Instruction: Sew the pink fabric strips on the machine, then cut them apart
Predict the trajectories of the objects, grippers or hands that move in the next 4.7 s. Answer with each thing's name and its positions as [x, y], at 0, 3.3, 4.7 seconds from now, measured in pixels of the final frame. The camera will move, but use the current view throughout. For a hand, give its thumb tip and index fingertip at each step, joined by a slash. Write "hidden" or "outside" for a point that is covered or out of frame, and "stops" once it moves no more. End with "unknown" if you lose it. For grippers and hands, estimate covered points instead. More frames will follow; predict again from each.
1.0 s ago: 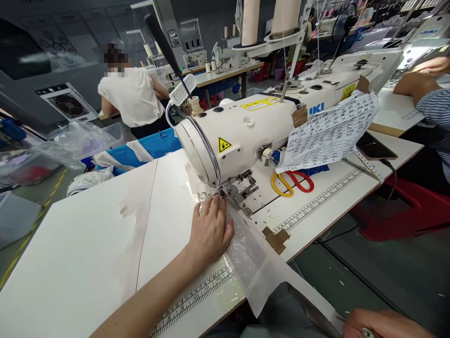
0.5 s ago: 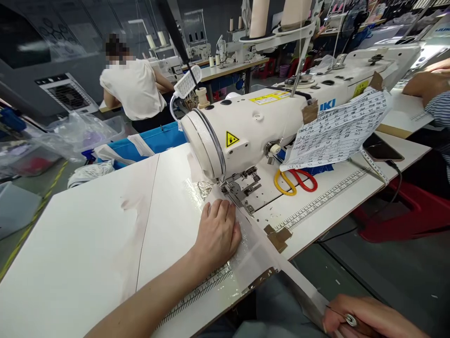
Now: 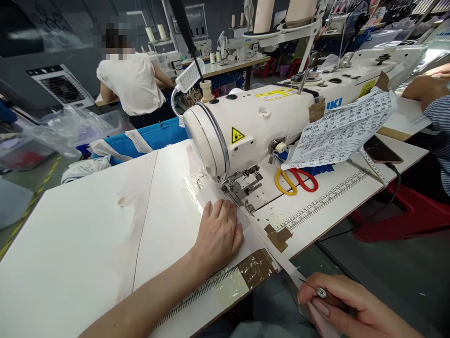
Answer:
sheer pink fabric strip: [264, 242] [267, 244] [251, 243]
wooden-handled awl: [323, 294] [303, 273] [240, 208]
left hand: [239, 223]/[236, 207] [226, 212]/[232, 199] [221, 196]/[221, 194]
right hand: [306, 294]/[300, 306] [295, 276]/[278, 260] [248, 215]/[241, 208]

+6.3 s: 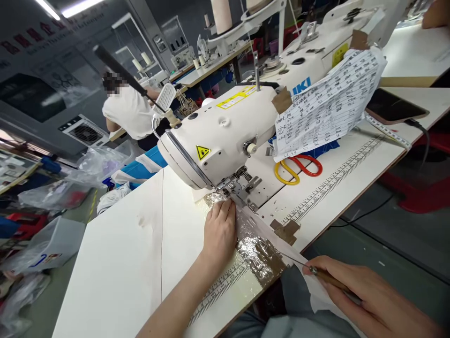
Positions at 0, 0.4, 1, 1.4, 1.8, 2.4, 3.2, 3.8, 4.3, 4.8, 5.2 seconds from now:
sheer pink fabric strip: [285, 252] [289, 252] [284, 262] [276, 257] [266, 255] [256, 253] [245, 248] [243, 236] [240, 232] stops
wooden-handled awl: [320, 273] [316, 254] [299, 251] [284, 239] [275, 233] [260, 222] [253, 232] [257, 217] [247, 212] [246, 212] [242, 208]
left hand: [228, 215]/[236, 203] [223, 216]/[236, 203] [224, 215]/[236, 201] [220, 214]/[236, 203] [221, 211]/[234, 202] [226, 214]/[238, 208] [227, 213]/[232, 200] [222, 202]/[227, 205] [223, 202]/[228, 203] stops
right hand: [318, 276]/[304, 278] [309, 256]/[305, 260] [289, 254]/[283, 257] [280, 240]/[277, 250] [273, 234]/[268, 242] [261, 224]/[256, 229] [253, 233]/[240, 228] [262, 223]/[254, 214] [253, 216]/[246, 212] stops

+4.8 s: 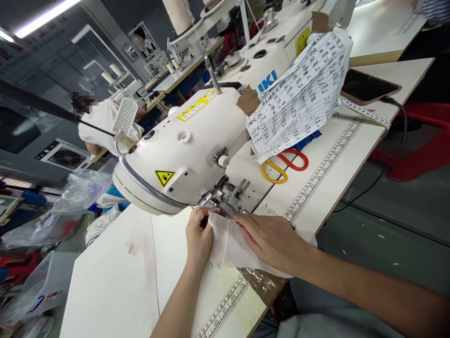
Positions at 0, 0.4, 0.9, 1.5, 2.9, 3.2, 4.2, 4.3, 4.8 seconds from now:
sheer pink fabric strip: [233, 246] [234, 245] [231, 243] [231, 242] [248, 262] [256, 265] [255, 256] [255, 254] [255, 251]
wooden-handled awl: [238, 223] [233, 219] [231, 216] [232, 216] [263, 245] [286, 267] [269, 248] [268, 245] [257, 243]
left hand: [212, 217]/[218, 214] [212, 217]/[216, 213] [216, 215]/[216, 215] [215, 215]/[215, 214] [214, 223]/[227, 215] [221, 229]/[229, 214] [225, 231]/[227, 210] [226, 230]/[226, 210] [232, 237]/[230, 213]
right hand: [244, 225]/[237, 223] [246, 227]/[237, 222] [251, 232]/[238, 224] [250, 230]/[241, 226] [273, 248]/[259, 245] [306, 271]/[285, 272] [290, 252]/[269, 245] [288, 249]/[269, 244] [277, 246]/[256, 239]

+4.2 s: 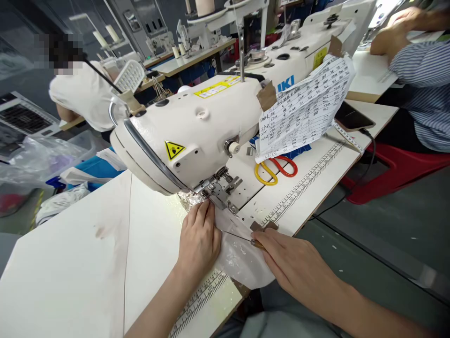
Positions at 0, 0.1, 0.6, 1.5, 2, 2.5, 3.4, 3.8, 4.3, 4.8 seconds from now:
sheer pink fabric strip: [239, 249] [239, 247] [239, 244] [225, 232] [221, 232] [195, 208] [183, 199] [180, 198] [175, 192] [172, 189]
wooden-handled awl: [253, 242] [252, 240] [242, 237] [232, 230] [240, 240] [263, 225] [264, 227] [264, 227] [240, 246] [220, 232]
left hand: [211, 223]/[217, 203] [213, 222]/[216, 203] [218, 229]/[220, 206] [208, 221]/[211, 203] [218, 226]/[219, 209] [217, 231]/[220, 211] [222, 233]/[221, 212] [222, 231]/[220, 211] [213, 220]/[214, 208] [208, 221]/[213, 205]
right hand: [272, 247]/[253, 240] [271, 244]/[253, 239] [260, 241]/[242, 233] [244, 237]/[231, 230] [251, 245]/[236, 242] [260, 228]/[250, 225] [259, 229]/[250, 223] [258, 230]/[250, 223] [234, 245]/[222, 241] [225, 233]/[216, 227]

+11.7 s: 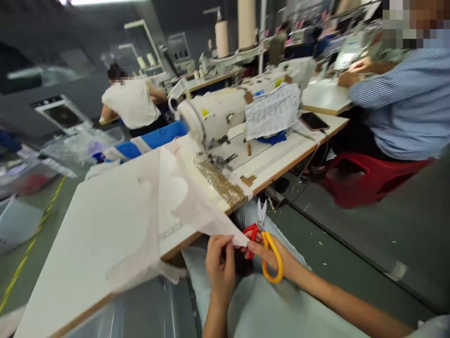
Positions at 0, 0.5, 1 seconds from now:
sheer pink fabric strip: [197, 205] [204, 225] [201, 238]
red and yellow scissors: [262, 237] [280, 288] [280, 297]
left hand: [230, 243]/[234, 241] [235, 269]/[238, 254] [223, 289]/[227, 296]
right hand: [247, 246]/[247, 248] [263, 286]/[278, 292] [273, 288]/[283, 290]

